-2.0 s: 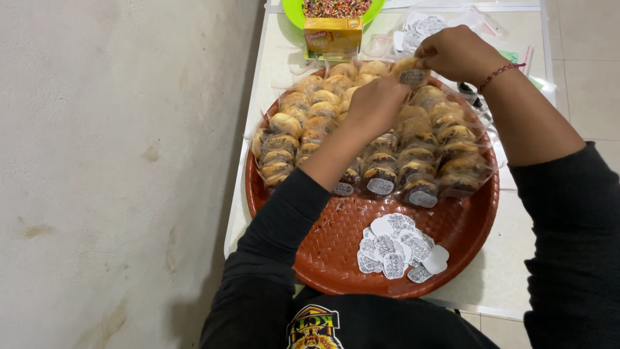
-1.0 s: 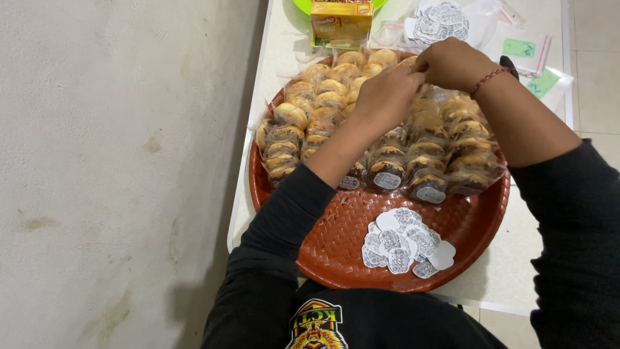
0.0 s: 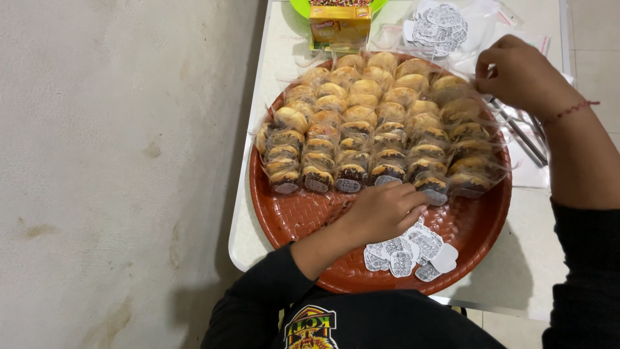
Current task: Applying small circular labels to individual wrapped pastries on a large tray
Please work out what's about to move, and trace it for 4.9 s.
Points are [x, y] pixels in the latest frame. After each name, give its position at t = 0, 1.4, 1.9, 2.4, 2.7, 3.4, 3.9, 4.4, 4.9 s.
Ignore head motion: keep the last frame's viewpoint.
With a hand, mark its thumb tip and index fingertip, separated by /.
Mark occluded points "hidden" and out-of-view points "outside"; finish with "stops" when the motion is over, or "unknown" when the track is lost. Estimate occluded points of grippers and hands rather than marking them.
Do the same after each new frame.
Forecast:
wrapped round pastry: [415, 68] [415, 68] [415, 68] [415, 68] [415, 68] [441, 35] [413, 189] [363, 206] [364, 202]
left hand: [420, 207]/[426, 203] [390, 213]/[401, 207] [392, 229]/[407, 212] [387, 217]/[395, 212] [404, 229]/[399, 213] [404, 231]/[409, 211] [384, 240]/[377, 203] [365, 224]/[369, 202] [362, 217]/[370, 198]
right hand: [472, 86]/[480, 85] [398, 187]/[400, 176] [413, 177]/[414, 171] [458, 97]/[448, 89] [433, 47]/[438, 28] [467, 19]/[466, 18] [451, 167]/[447, 164] [409, 174]/[409, 165] [372, 82]/[375, 79]

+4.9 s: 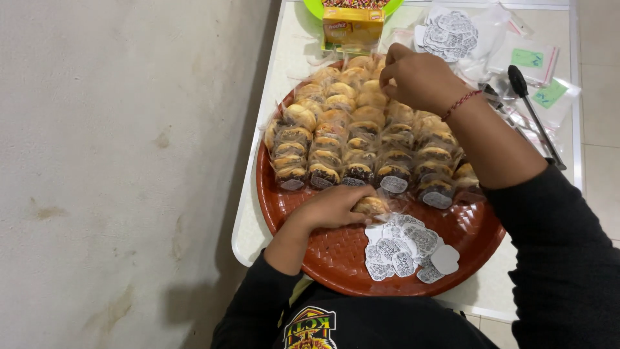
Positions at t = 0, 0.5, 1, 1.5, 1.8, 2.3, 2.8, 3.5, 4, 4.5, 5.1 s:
wrapped round pastry: [370, 207] [369, 205] [368, 200] [370, 202] [370, 203] [370, 203] [366, 203] [371, 196] [381, 186] [395, 162] [386, 153]
small printed white label: hidden hidden hidden hidden hidden hidden [404, 212] [405, 173] [422, 165] [439, 127] [424, 139]
left hand: [368, 222]/[376, 204] [366, 219]/[372, 206] [366, 216]/[371, 197] [367, 216]/[372, 198] [367, 215]/[373, 197] [368, 217]/[373, 198] [366, 222]/[371, 198] [373, 208]/[373, 183] [377, 201]/[377, 171] [395, 177]/[388, 131] [381, 161]/[379, 133]
right hand: [383, 90]/[386, 87] [387, 89]/[389, 74] [406, 247]/[400, 234] [393, 254]/[383, 228] [392, 240]/[384, 228] [398, 235]/[389, 231] [402, 205]/[397, 201] [409, 174]/[410, 164] [433, 163]/[434, 158] [449, 133]/[451, 128] [436, 141]/[444, 135]

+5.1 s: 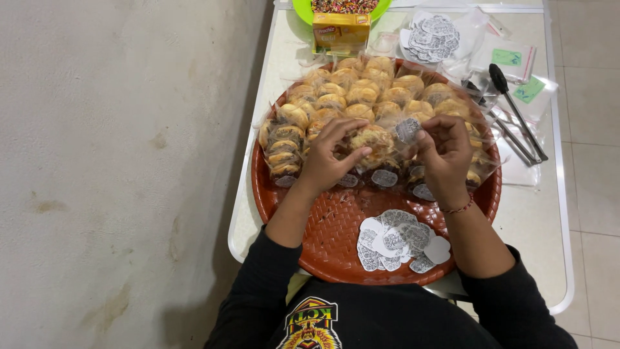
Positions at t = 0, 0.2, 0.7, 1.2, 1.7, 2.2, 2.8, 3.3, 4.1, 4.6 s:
small printed white label: [408, 130] [404, 131] [394, 139] [385, 138] [387, 140] [385, 145] [382, 145] [377, 148] stops
right hand: [419, 131]/[427, 125] [417, 133]/[426, 127] [405, 138]/[410, 131] [427, 132]/[402, 130] [422, 134]/[402, 129] [419, 136]/[399, 133] [415, 135]/[399, 140] [414, 139]/[397, 145] [412, 141]/[397, 151] [411, 142]/[401, 158]

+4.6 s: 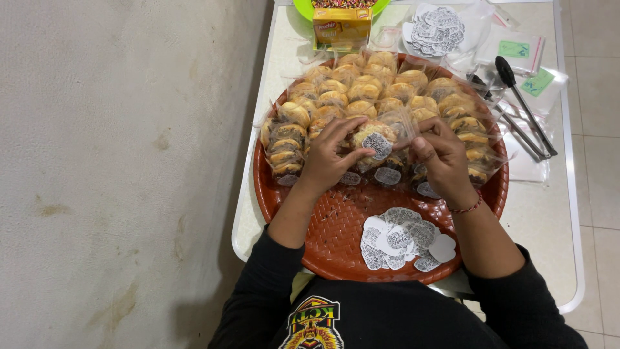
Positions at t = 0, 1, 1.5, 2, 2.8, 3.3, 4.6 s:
wrapped round pastry: [374, 140] [374, 140] [371, 134] [378, 147] [381, 156] [386, 158] [422, 63]
small printed white label: [377, 146] [373, 148] [369, 144] [373, 152] [379, 164] [382, 169] hidden
left hand: [374, 153]/[365, 118] [374, 152]/[366, 117] [371, 149]/[351, 109] [379, 160]/[374, 134] [375, 147]/[370, 142] [378, 153]/[373, 146] [377, 154]/[378, 143]
right hand: [416, 137]/[406, 154] [410, 144]/[408, 162] [410, 147]/[418, 122] [387, 162]/[391, 133] [424, 127]/[440, 135] [380, 170]/[397, 118] [432, 62]/[431, 50]

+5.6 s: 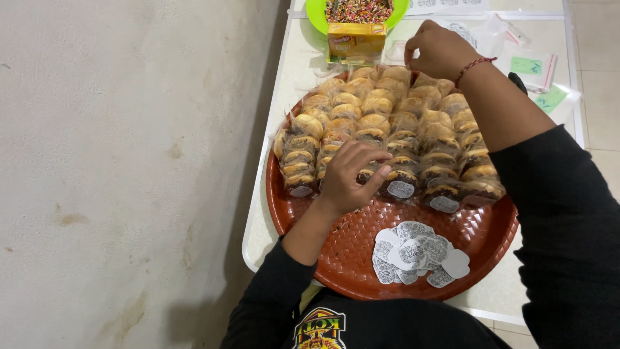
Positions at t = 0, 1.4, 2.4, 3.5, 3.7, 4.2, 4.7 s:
wrapped round pastry: [395, 75] [376, 212] [377, 202] [394, 211] [394, 208] [381, 190] [378, 190]
left hand: [389, 168]/[389, 158] [379, 222]/[386, 195] [379, 210]/[386, 187] [389, 212]/[398, 192] [388, 210]/[396, 190] [377, 198]/[381, 174] [378, 195]/[381, 163]
right hand: [408, 65]/[407, 60] [411, 233]/[401, 214] [409, 230]/[399, 213] [411, 220]/[408, 203] [410, 222]/[408, 205] [415, 222]/[410, 207] [413, 213]/[416, 207]

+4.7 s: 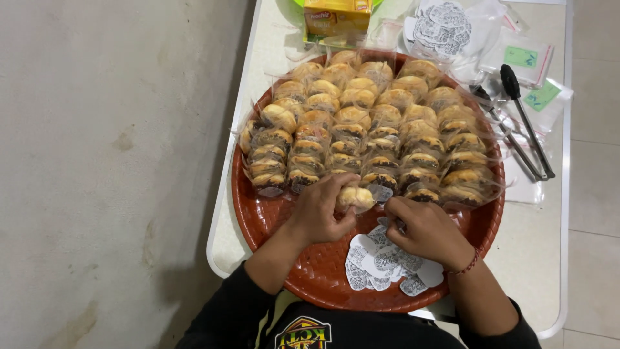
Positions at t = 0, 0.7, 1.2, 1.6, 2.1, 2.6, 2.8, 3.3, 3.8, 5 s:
wrapped round pastry: [355, 200] [352, 212] [354, 216] [352, 214] [354, 218] [354, 219] [355, 217] stops
small printed white label: hidden [391, 193] [383, 211] [377, 212] [370, 215] [369, 211] [368, 213] [366, 213] [363, 216] [366, 226]
left hand: [354, 209]/[357, 175] [348, 229]/[364, 185] [350, 229]/[365, 188] [349, 223]/[364, 197] [349, 226]/[365, 190] [353, 224]/[364, 186] [355, 224]/[364, 186] [357, 219]/[364, 184] [358, 220]/[366, 184] [359, 222]/[368, 189]
right hand: [389, 226]/[392, 220] [404, 199]/[401, 183] [392, 206]/[386, 201] [388, 212]/[383, 198] [388, 210]/[380, 207] [385, 214]/[379, 204] [383, 215]/[379, 204] [384, 215]/[380, 206] [382, 218]/[381, 213] [380, 228]/[366, 214]

